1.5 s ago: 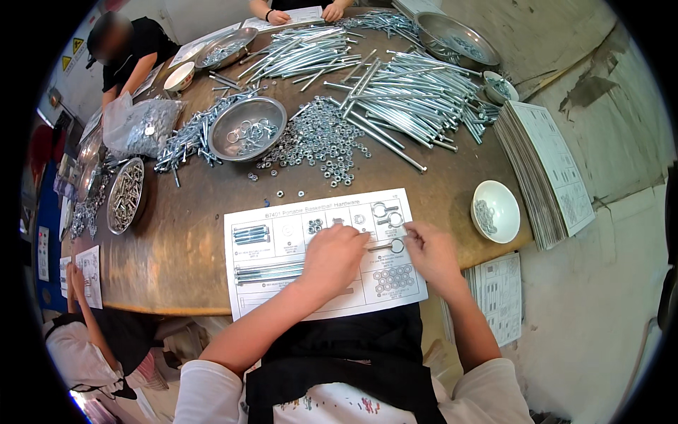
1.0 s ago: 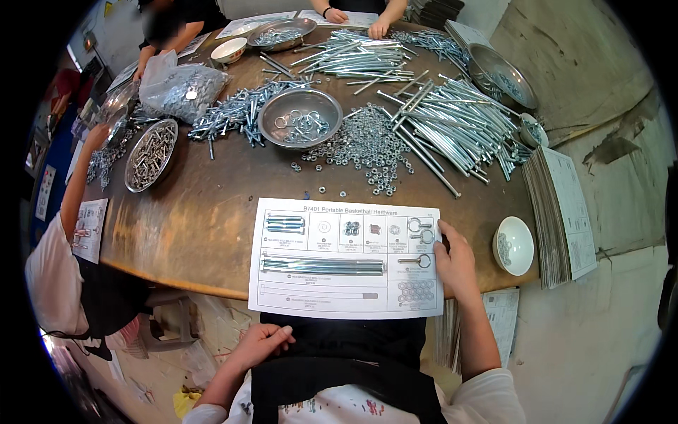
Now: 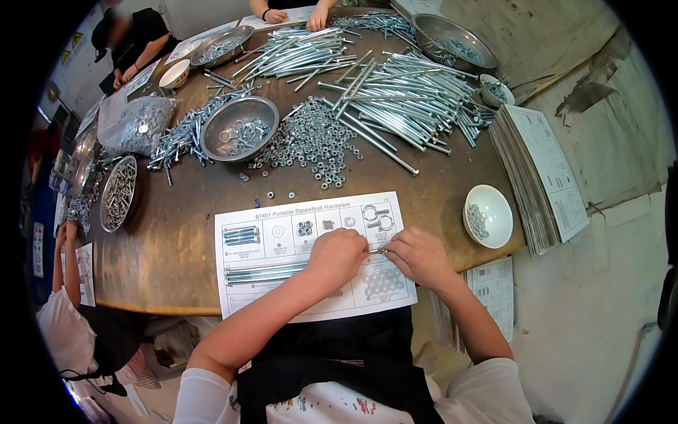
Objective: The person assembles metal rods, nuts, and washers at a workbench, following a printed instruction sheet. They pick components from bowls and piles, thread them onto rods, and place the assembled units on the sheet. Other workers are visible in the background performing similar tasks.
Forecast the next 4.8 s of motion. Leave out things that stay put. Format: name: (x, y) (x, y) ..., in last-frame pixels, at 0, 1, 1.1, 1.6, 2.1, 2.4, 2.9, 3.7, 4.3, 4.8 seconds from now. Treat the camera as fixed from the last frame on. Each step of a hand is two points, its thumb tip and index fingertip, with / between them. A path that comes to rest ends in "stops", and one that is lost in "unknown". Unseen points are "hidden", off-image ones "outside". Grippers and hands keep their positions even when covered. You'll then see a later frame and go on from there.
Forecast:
printed hardware sheet filled with parts: (315, 260) (315, 255) (309, 249) (221, 278) (174, 278) (165, 280) stops
metal eye bolt: (382, 250) (190, 278) stops
left hand: (363, 256)/(362, 252) (287, 332)/(290, 342) (277, 330)/(286, 331) (197, 333)/(203, 324) (151, 333)/(154, 325) (128, 310)/(124, 304) (112, 170)/(112, 169) (118, 173)/(116, 165) (96, 183)/(96, 182) (114, 288)/(122, 280)
right hand: (390, 257)/(389, 246) (403, 231)/(398, 210) (396, 230)/(391, 210) (292, 260)/(284, 242) (218, 268)/(214, 257) (216, 241)/(218, 235) (226, 237)/(228, 234) (224, 240)/(224, 235) (226, 239)/(229, 237) (150, 299)/(143, 290)

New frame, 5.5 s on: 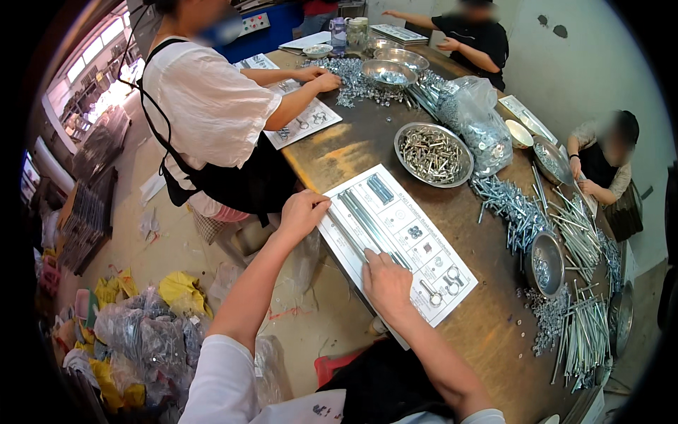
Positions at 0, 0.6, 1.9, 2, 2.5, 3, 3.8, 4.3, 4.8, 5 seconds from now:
printed hardware sheet filled with parts: (392, 249) (392, 249) (384, 236) (381, 229) (373, 219) stops
single long steel bolt: (346, 234) (353, 246) (351, 220) stops
thin stack of printed hardware sheets: outside outside outside outside outside outside (609, 391) (482, 375) stops
left hand: (328, 204)/(326, 201) (321, 207)/(319, 197) (367, 310)/(370, 317) (360, 302)/(362, 309) (389, 323)/(387, 336) (462, 350)/(458, 352) (478, 335)/(475, 340) (455, 319)/(458, 311) (463, 321)/(465, 302) (465, 307)/(468, 291)
right hand: (368, 267)/(371, 253) (382, 289)/(387, 281) (418, 311)/(437, 279) (414, 303)/(430, 270) (505, 334)/(527, 314) outside unknown

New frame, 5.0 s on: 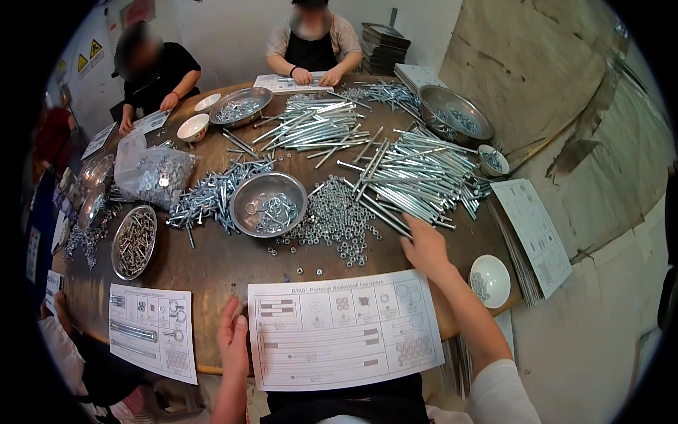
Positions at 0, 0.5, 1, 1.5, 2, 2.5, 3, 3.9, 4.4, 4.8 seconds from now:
bunch of long steel bolts: hidden (412, 218) (435, 228) (337, 347) (312, 359) (334, 344) (332, 346) (319, 341) (313, 344) (313, 344)
left hand: (240, 320)/(236, 303) (232, 332)/(238, 326) (226, 342)/(230, 334) (301, 369)/(292, 341) (266, 348)/(268, 329) (289, 350)/(290, 332) (283, 359)/(291, 343) (271, 359)/(266, 341) (208, 255)/(202, 238) (236, 198)/(229, 187)
right hand: (404, 240)/(408, 220) (402, 217)/(412, 210) (434, 232)/(441, 226) (358, 355)/(356, 342) (336, 331)/(333, 319) (386, 344)/(385, 335) (385, 348)/(387, 335) (376, 344)/(375, 330) (308, 300)/(303, 279) (247, 309)/(241, 296)

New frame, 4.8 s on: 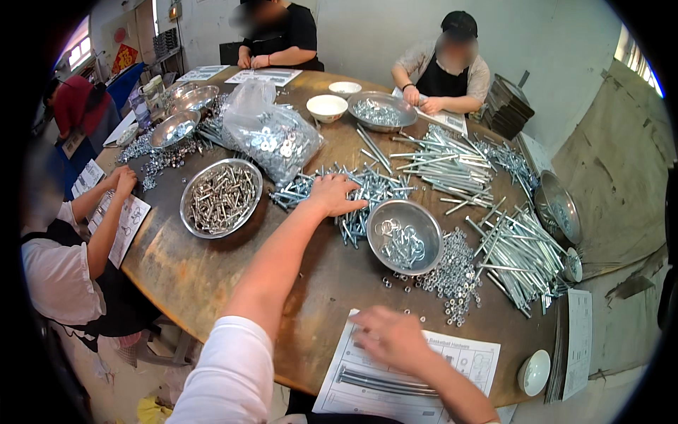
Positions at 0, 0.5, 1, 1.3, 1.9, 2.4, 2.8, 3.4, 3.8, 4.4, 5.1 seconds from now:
bunch of short steel bolts: (335, 201) (300, 274) (256, 295) (288, 275) (361, 329) (374, 348) (370, 338) (369, 341) (367, 337) (350, 331) hidden
small steel nuts: hidden hidden hidden hidden hidden hidden hidden hidden hidden (455, 312) (424, 350)
left hand: (361, 206)/(354, 190) (295, 285)/(297, 267) (259, 302)/(257, 294) (285, 288)/(288, 282) (336, 335)/(343, 328) (369, 334)/(375, 327) (356, 348)/(362, 330) (357, 348)/(367, 331) (356, 349)/(364, 332) (446, 318)/(452, 311) (451, 306)/(447, 302)
right hand: (355, 335)/(354, 320) (338, 282)/(344, 268) (325, 282)/(329, 277) (306, 270)/(305, 268) (380, 305)/(384, 293) (383, 365)/(391, 353) (374, 351)/(390, 337) (384, 355)/(388, 340) (394, 350)/(397, 336) (460, 320)/(461, 311) (429, 356)/(429, 350)

